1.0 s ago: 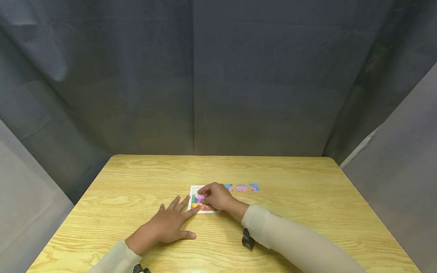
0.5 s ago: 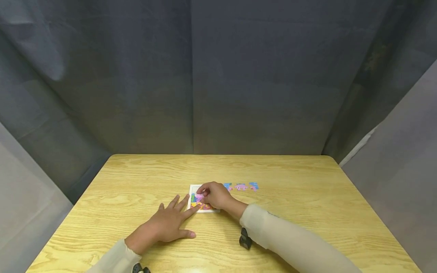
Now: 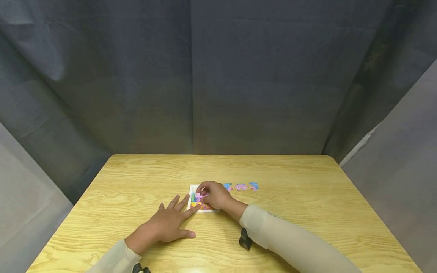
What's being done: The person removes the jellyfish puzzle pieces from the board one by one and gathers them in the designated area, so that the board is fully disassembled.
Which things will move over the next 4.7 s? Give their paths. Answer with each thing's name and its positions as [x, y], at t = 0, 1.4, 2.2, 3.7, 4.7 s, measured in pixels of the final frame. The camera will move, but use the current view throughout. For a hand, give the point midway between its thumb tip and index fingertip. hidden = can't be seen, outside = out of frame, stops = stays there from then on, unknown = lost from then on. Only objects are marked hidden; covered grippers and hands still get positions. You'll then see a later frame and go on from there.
green and pink puzzle piece: [196, 197] [198, 195] [208, 194] [226, 198] [229, 200]
right hand: [207, 196] [207, 192] [216, 190] [235, 195] [237, 195]

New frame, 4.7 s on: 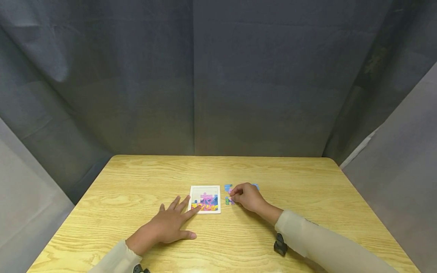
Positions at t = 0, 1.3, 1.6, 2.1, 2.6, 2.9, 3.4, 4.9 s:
right hand: [238, 196] [223, 193] [218, 193] [213, 195] [213, 196] [212, 197] [212, 196] [212, 192]

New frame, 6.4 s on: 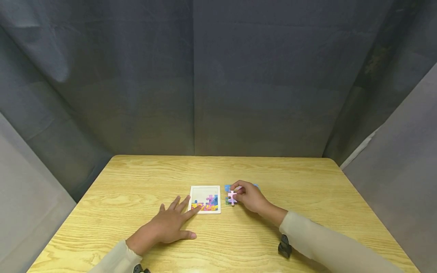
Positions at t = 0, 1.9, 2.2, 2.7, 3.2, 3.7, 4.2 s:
pink and purple puzzle piece: [232, 198] [244, 200] stops
right hand: [238, 192] [250, 195] [249, 194] [248, 192] [240, 191] [230, 193] [222, 195]

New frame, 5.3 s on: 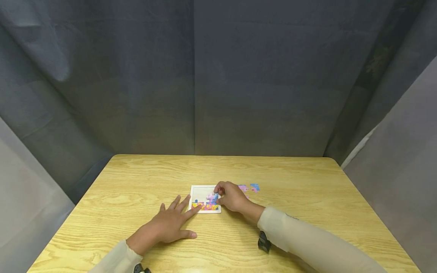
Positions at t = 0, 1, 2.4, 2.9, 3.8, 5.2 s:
pink and dark blue puzzle piece: [213, 198] [214, 194] [239, 194] [251, 194] [261, 198] [261, 201]
right hand: [222, 198] [223, 194] [247, 192] [258, 191] [268, 195] [265, 194]

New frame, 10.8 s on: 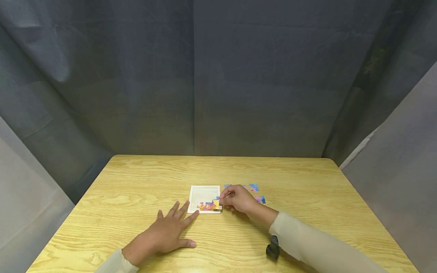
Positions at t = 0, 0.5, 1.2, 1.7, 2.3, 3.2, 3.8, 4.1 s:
yellow corner puzzle piece with blue tab: [217, 203] [227, 210] [231, 214] [230, 215] [230, 215] hidden hidden hidden
right hand: [226, 200] [236, 205] [240, 210] [240, 211] [234, 204] [214, 203] stops

